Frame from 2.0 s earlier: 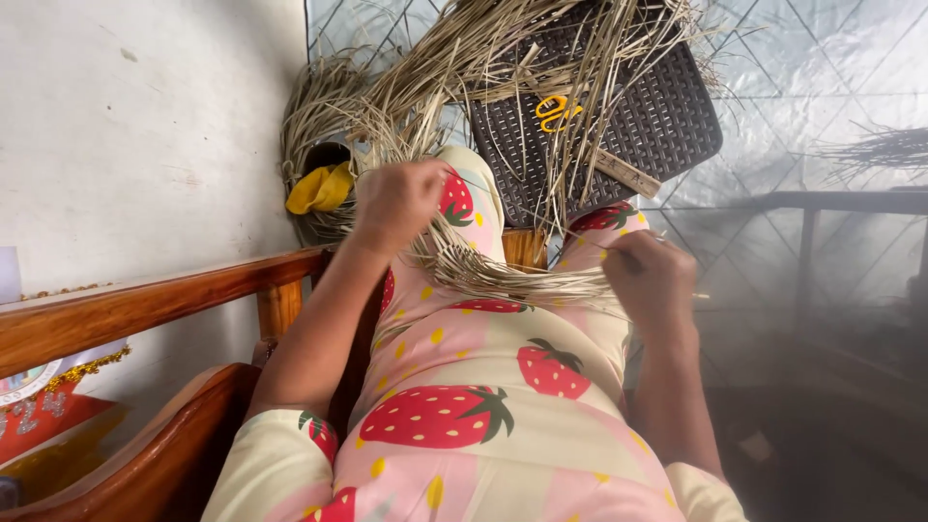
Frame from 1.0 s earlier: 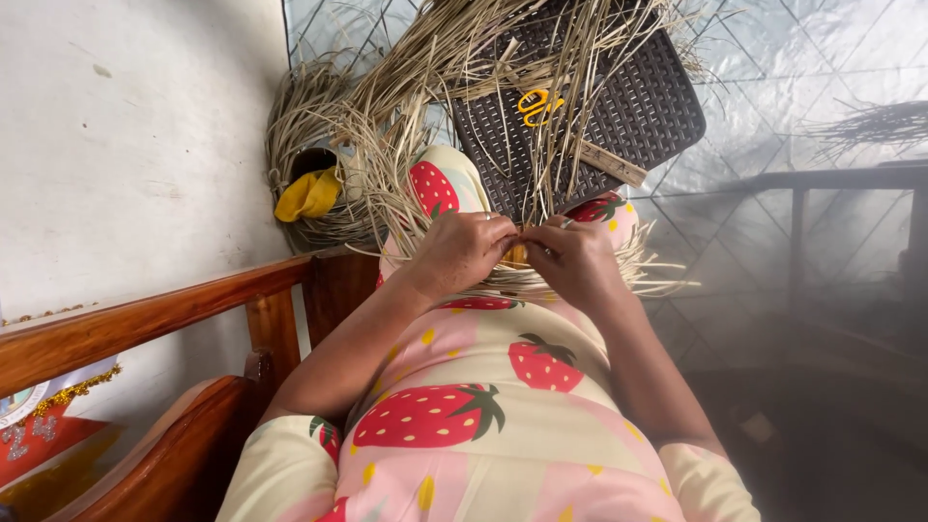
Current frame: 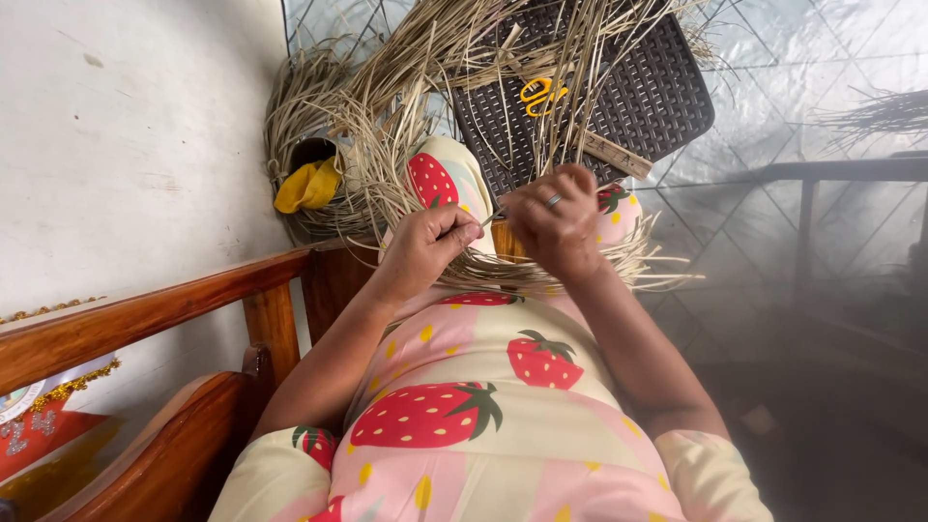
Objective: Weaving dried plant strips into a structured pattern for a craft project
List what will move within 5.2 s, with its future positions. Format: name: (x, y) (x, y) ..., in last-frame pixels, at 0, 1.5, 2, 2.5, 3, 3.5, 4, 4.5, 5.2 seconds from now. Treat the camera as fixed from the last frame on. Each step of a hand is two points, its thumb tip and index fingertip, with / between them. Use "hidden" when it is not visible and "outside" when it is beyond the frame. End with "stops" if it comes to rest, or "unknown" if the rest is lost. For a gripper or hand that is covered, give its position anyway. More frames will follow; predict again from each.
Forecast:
partly woven bundle of dried strips: (486, 271) (486, 271) (486, 271) (486, 271) (440, 262) (437, 264) (451, 273) (421, 269) (440, 267)
thin dried plant strip: (490, 219) (502, 220) (590, 227) (464, 215) (444, 236) (440, 232) (459, 229) (440, 231) (452, 240)
left hand: (478, 230)/(478, 243) (481, 203)/(485, 205) (292, 175)/(300, 165) (404, 212)/(424, 210) (432, 249)/(422, 241) (436, 251)/(432, 245) (455, 242)/(451, 247) (431, 224)/(409, 240) (443, 249)/(438, 247)
right hand: (507, 206)/(508, 204) (521, 230)/(518, 229) (629, 247)/(622, 239) (516, 226)/(511, 219) (460, 235)/(457, 228) (457, 237)/(447, 229) (466, 247)/(460, 236) stops

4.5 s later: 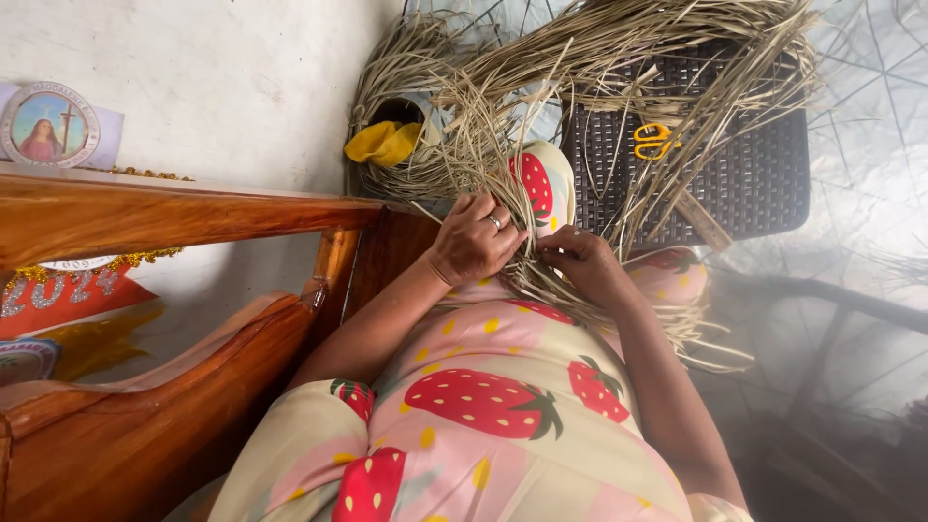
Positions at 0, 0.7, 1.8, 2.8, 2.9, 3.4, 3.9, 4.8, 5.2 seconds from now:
partly woven bundle of dried strips: (528, 273) (544, 275) (564, 282) (565, 282) (564, 282) (546, 279) (537, 280) (532, 283) (527, 281)
thin dried plant strip: (528, 236) (533, 249) (536, 257) (522, 254) (521, 253) (515, 253) (510, 255) (506, 257) (503, 260)
left hand: (532, 229)/(502, 235) (526, 255)/(519, 251) (533, 270)/(528, 257) (499, 266)/(497, 262) (497, 265)/(495, 262) stops
right hand: (540, 263)/(536, 251) (542, 260)/(541, 246) (544, 263)/(545, 257) (572, 314)/(547, 311) (571, 313)/(548, 313) (568, 293)/(537, 276) (563, 292)/(529, 272) (526, 260)/(524, 256) (519, 257)/(522, 254)

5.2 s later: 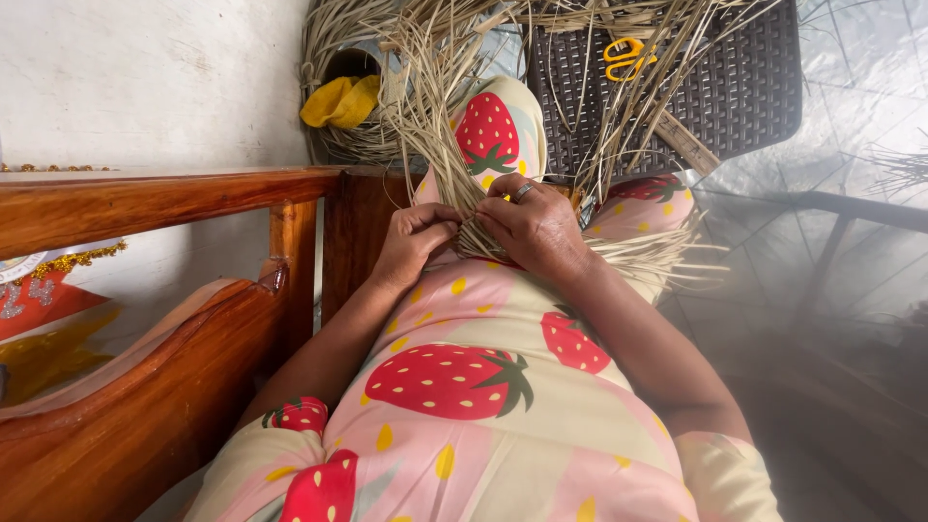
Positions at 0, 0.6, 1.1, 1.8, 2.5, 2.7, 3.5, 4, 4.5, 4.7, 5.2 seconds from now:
partly woven bundle of dried strips: (473, 235) (474, 237) (476, 235) (475, 237) (495, 238) (495, 236) (493, 227) (497, 214) (496, 226) stops
left hand: (458, 229)/(464, 223) (464, 234)/(464, 224) (461, 233)/(460, 223) (467, 229)/(466, 218) (483, 224)/(483, 214) (482, 223)/(484, 213) (486, 214)/(488, 206) (486, 218)/(484, 214) (496, 212)/(490, 209) stops
right hand: (481, 212)/(484, 209) (482, 210)/(487, 209) (490, 203)/(495, 201) (480, 210)/(477, 208) (480, 204)/(487, 202) (492, 222)/(502, 217) (505, 232)/(506, 224) (506, 227)/(517, 230) (502, 216)/(509, 223) (499, 215)/(506, 214) (500, 205)/(504, 198)

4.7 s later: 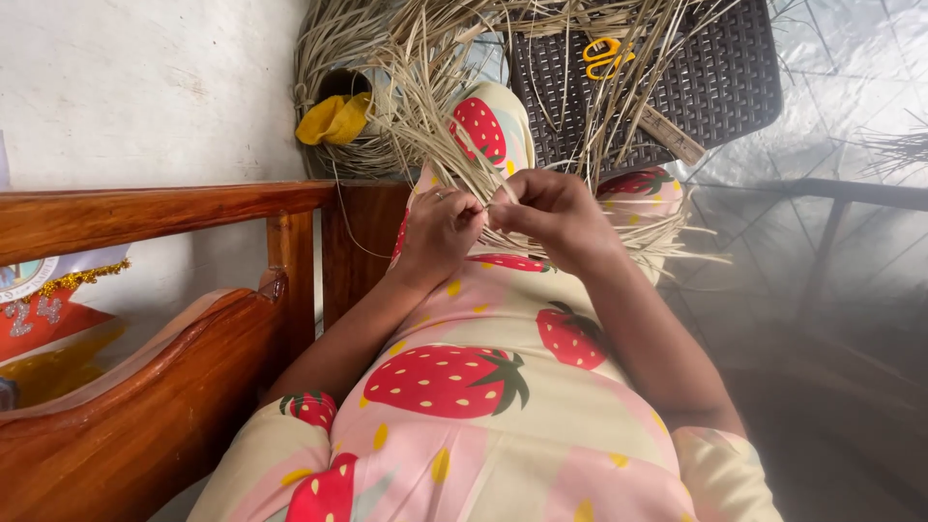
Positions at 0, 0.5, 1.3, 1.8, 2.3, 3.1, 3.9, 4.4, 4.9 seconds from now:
right hand: (489, 215)/(496, 213) (492, 207)/(496, 200) (486, 212)/(492, 208) (483, 241)/(488, 237) (510, 220)/(518, 226) (495, 210)/(501, 194) (503, 209)/(507, 201) (495, 213)/(502, 205) (510, 224)/(509, 218)

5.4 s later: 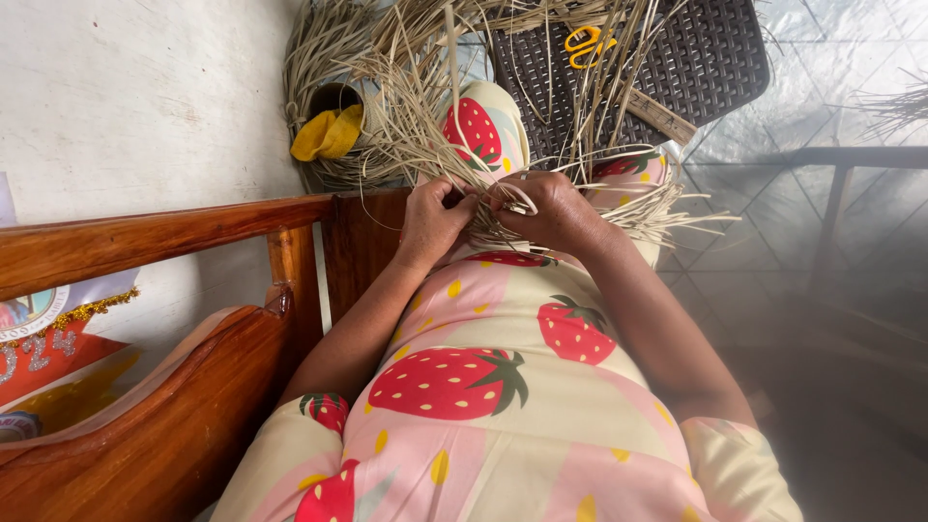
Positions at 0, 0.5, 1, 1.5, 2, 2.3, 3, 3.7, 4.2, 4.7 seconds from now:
partly woven bundle of dried strips: (486, 225) (498, 226) (489, 223) (486, 216) (493, 214) (484, 217) (492, 196) (528, 222) (593, 197) (593, 197)
left hand: (473, 200)/(475, 198) (488, 203)/(476, 199) (482, 180)/(471, 205) (479, 193)/(462, 208) (481, 192)/(464, 203) (479, 175)/(456, 183) (457, 167)/(461, 159) (531, 209)/(521, 196) (415, 412)/(430, 429) (555, 237)/(578, 211)
right hand: (500, 216)/(496, 211) (482, 191)/(489, 186) (489, 203)/(508, 197) (487, 236)/(489, 227) (514, 212)/(516, 186) (491, 245)/(516, 247) (495, 236)/(504, 237) (669, 291)/(676, 292) (563, 148)/(557, 146) (550, 138)/(548, 133)

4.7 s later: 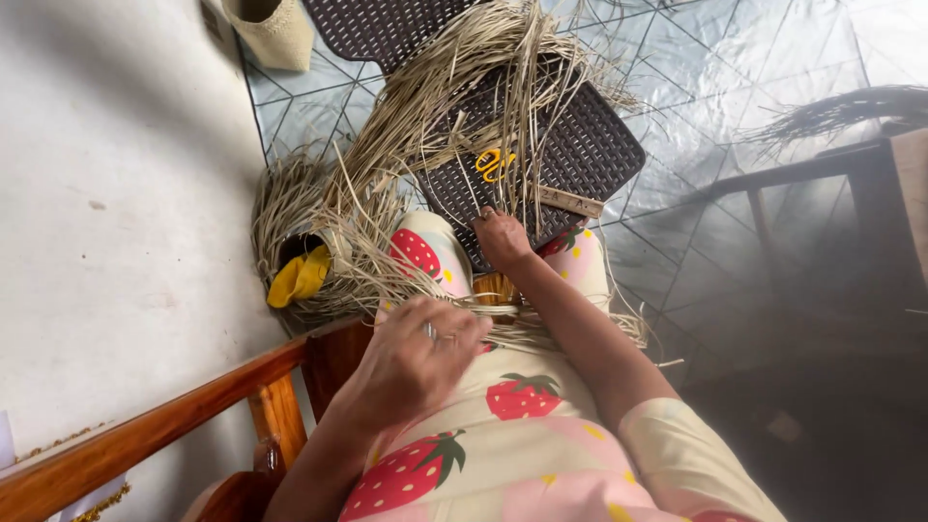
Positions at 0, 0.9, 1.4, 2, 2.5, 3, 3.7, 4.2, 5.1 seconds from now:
thin dried plant strip: (470, 188) (497, 282) (495, 278) (526, 249) (481, 259) (485, 276) (491, 293) (496, 307) (516, 295)
left hand: (477, 344)/(486, 320) (474, 278)/(473, 280) (477, 280)/(478, 281) (441, 268)/(439, 270) (456, 251)/(452, 256) (452, 248)/(452, 245) (247, 228)/(255, 224) (463, 281)/(466, 280) (505, 293)/(516, 282)
right hand: (486, 232)/(483, 228) (516, 280)/(514, 281) (504, 286)/(502, 280) (597, 240)/(592, 237) (615, 247)/(613, 227) (528, 290)/(527, 290) (748, 257)/(749, 248) (550, 286)/(543, 274) (539, 291)/(528, 290)

